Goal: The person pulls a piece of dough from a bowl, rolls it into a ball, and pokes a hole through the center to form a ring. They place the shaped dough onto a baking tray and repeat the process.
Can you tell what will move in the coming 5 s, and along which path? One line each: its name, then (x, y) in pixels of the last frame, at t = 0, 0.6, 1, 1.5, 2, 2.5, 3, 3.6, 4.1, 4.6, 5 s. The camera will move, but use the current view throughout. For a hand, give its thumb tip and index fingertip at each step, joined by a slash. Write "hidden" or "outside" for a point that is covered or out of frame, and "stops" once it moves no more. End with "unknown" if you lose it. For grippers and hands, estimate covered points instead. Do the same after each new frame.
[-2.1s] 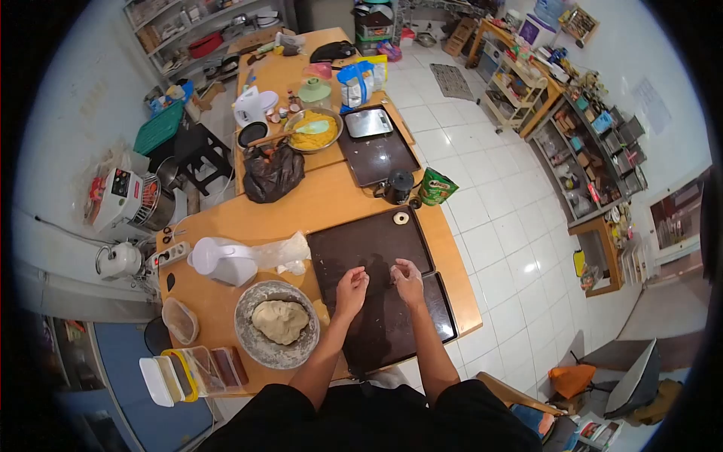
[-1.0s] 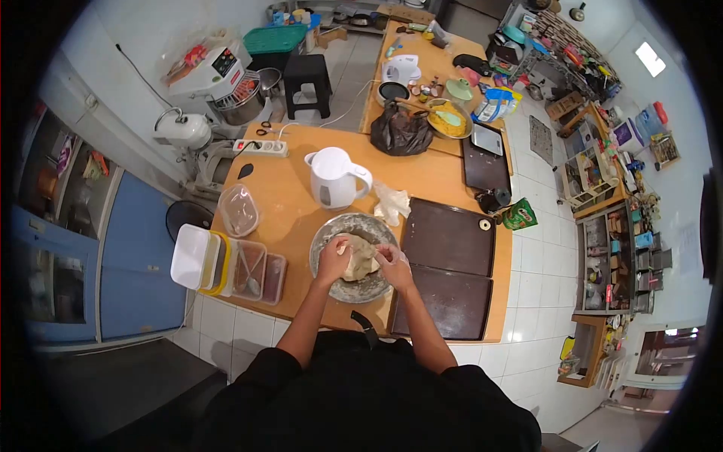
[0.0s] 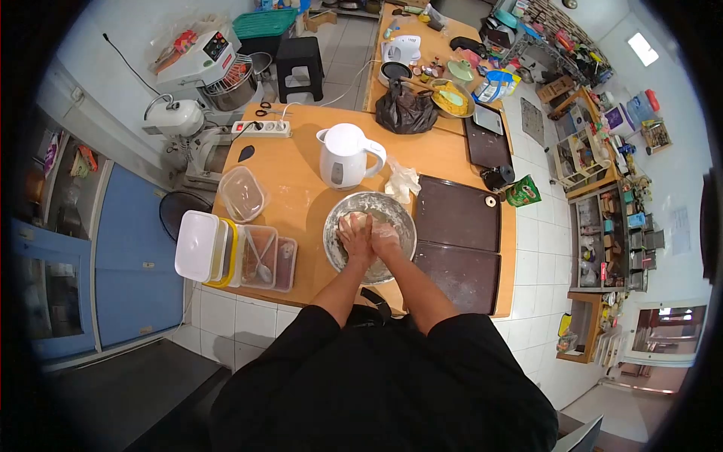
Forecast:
small piece of dough: hidden hidden hidden (383, 241) (371, 237) (370, 239) hidden hidden (370, 234) stops
left hand: (378, 238)/(367, 210) (377, 241)/(367, 218) (379, 239)/(369, 216) (379, 248)/(366, 212) (364, 231)/(362, 222) (349, 215)/(372, 217) (343, 225)/(374, 200) (355, 231)/(379, 214) (343, 219)/(374, 204) (335, 225)/(364, 206) (340, 224)/(370, 216)
right hand: (372, 230)/(373, 224) (377, 246)/(377, 246) (385, 242)/(390, 247) (394, 236)/(389, 233) (388, 222)/(393, 212) (378, 222)/(380, 207) (348, 226)/(367, 200) (366, 223)/(385, 194) unknown

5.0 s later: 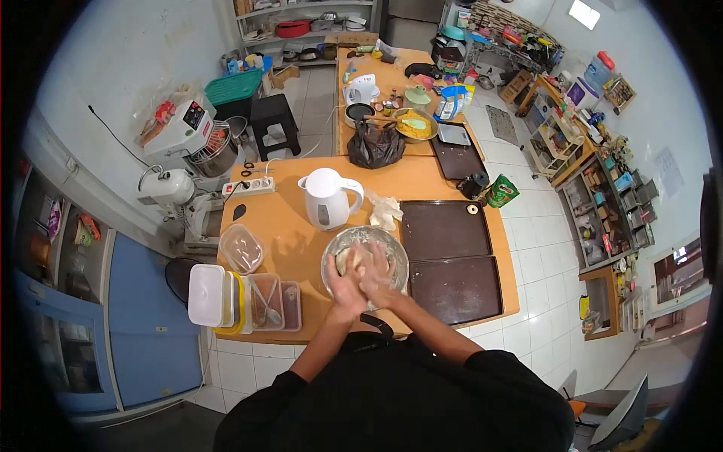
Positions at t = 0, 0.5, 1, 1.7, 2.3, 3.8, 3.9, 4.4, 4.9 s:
small piece of dough: (354, 260) (354, 256) (369, 257) (372, 261) (374, 265) (372, 244) (369, 246) (356, 254) hidden
left hand: (329, 255)/(356, 243) (334, 253)/(345, 241) (353, 260)/(361, 240) (355, 251)/(379, 240) (354, 249)/(367, 231) (346, 231)/(364, 211) (354, 229)/(378, 218) (323, 225)/(352, 198) (350, 230)/(380, 216)
right hand: (355, 272)/(354, 244) (368, 261)/(363, 239) (370, 246)/(386, 231) (359, 261)/(371, 221) (374, 247)/(376, 214) (375, 235)/(386, 198) (373, 235)/(382, 201) (367, 255)/(362, 212) (370, 251)/(367, 198)

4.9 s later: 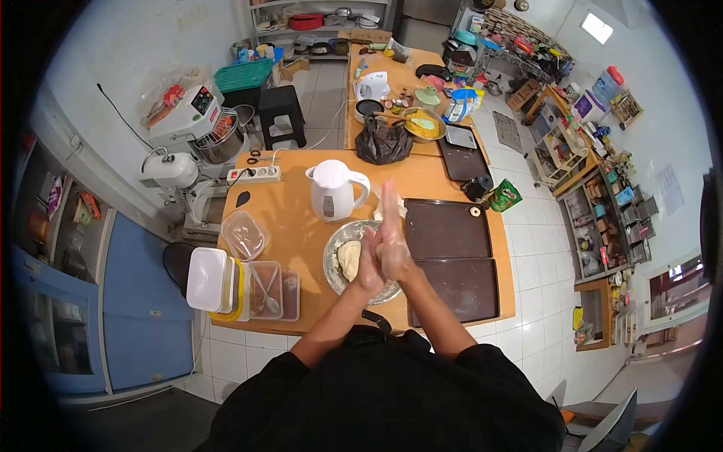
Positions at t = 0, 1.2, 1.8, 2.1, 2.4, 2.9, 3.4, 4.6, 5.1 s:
small piece of dough: hidden (367, 233) (372, 237) (375, 239) (378, 241) (368, 250) hidden (371, 255) (369, 257)
left hand: (359, 220)/(389, 209) (347, 207)/(364, 186) (344, 217)/(365, 199) (351, 223)/(379, 210) (352, 223)/(375, 199) (333, 217)/(344, 182) (337, 221)/(362, 192) (337, 213)/(357, 185) (357, 216)/(379, 197)
right hand: (381, 240)/(379, 189) (400, 235)/(379, 197) (368, 235)/(366, 193) (375, 227)/(368, 185) (387, 225)/(378, 183) (400, 243)/(381, 200) (382, 222)/(381, 183) (378, 236)/(386, 194) (369, 229)/(374, 187)

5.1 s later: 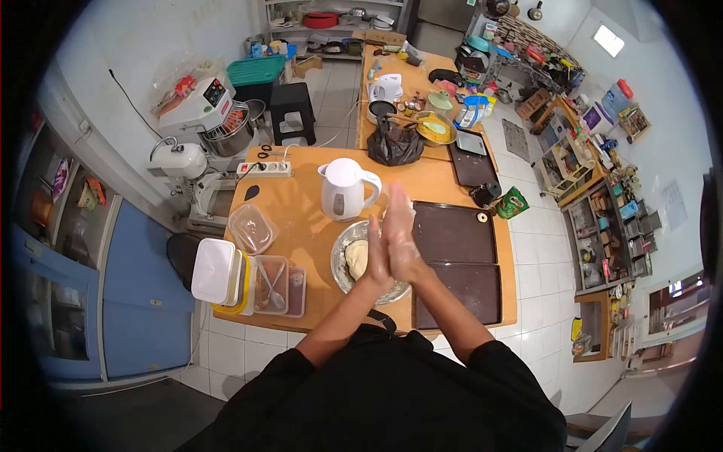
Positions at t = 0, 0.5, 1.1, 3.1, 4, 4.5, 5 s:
small piece of dough: (382, 256) (379, 258) (395, 264) hidden (381, 247) (392, 254) (404, 233)
left hand: (372, 215)/(393, 197) (339, 216)/(387, 198) (350, 218)/(395, 198) (356, 227)/(397, 215) (341, 218)/(379, 204) (356, 215)/(388, 210) (400, 239)/(400, 236)
right hand: (385, 228)/(390, 186) (413, 199)/(394, 172) (401, 206)/(402, 180) (390, 238)/(391, 203) (387, 249)/(389, 233) (400, 250)/(405, 248) (409, 233)/(405, 230)

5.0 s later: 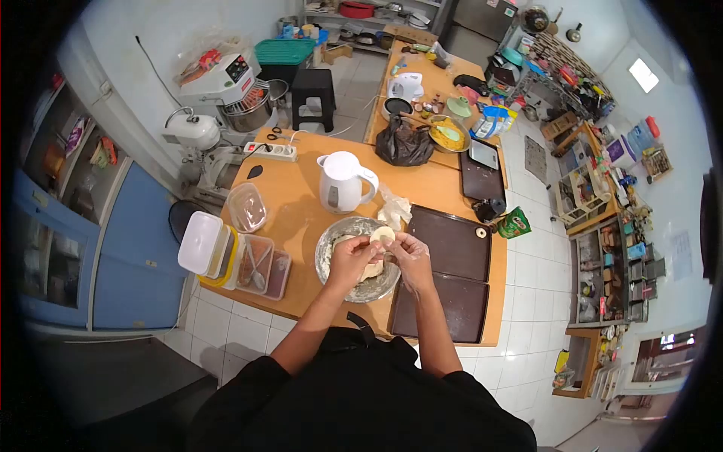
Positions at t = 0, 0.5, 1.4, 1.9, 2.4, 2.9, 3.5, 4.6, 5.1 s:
small piece of dough: (383, 237) (374, 239) (371, 246) (368, 240) (370, 242) (366, 247) (379, 250) (372, 247) (369, 248)
left hand: (378, 242)/(379, 239) (370, 242)/(372, 238) (366, 245)/(369, 242) (364, 241)/(363, 237) (368, 246)/(374, 241) (365, 247)/(371, 245) (367, 249)/(373, 253) (366, 249)/(369, 248) (361, 247)/(366, 244)
right hand: (388, 238)/(386, 234) (378, 242)/(374, 246) (381, 242)/(372, 235) (374, 241)/(369, 238) (379, 240)/(373, 231) (371, 250)/(366, 241) (381, 246)/(382, 234) (376, 247)/(383, 236) (373, 249)/(375, 241)

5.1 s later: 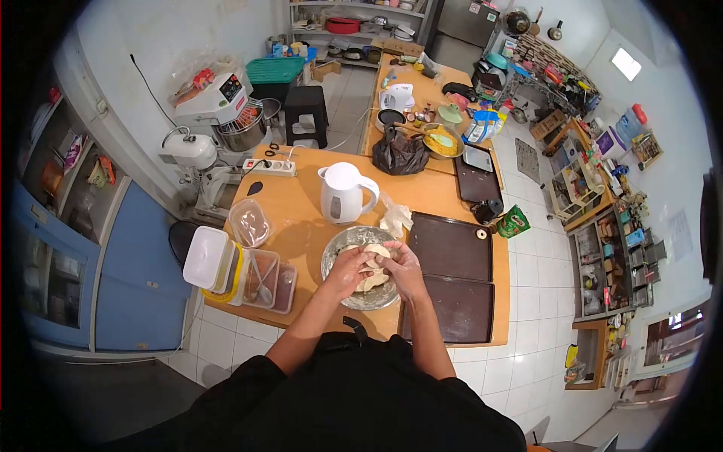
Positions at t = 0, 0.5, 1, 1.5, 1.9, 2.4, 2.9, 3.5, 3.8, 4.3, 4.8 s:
left hand: (369, 252)/(374, 249) (371, 259)/(373, 261) (371, 256)/(373, 252) (375, 259)/(377, 257) (371, 254)/(372, 252) (363, 250)/(366, 245) (367, 253)/(367, 243) (371, 252)/(369, 239) (376, 256)/(375, 248) (373, 254)/(378, 254) (383, 248)/(388, 250)
right hand: (381, 253)/(382, 245) (379, 256)/(381, 252) (377, 259)/(377, 252) (386, 255)/(384, 247) (388, 254)/(384, 246) (385, 255)/(381, 246) (386, 254)/(381, 249) (383, 256)/(380, 255) (386, 253)/(382, 252) (387, 256)/(382, 255) (403, 252)/(398, 252)

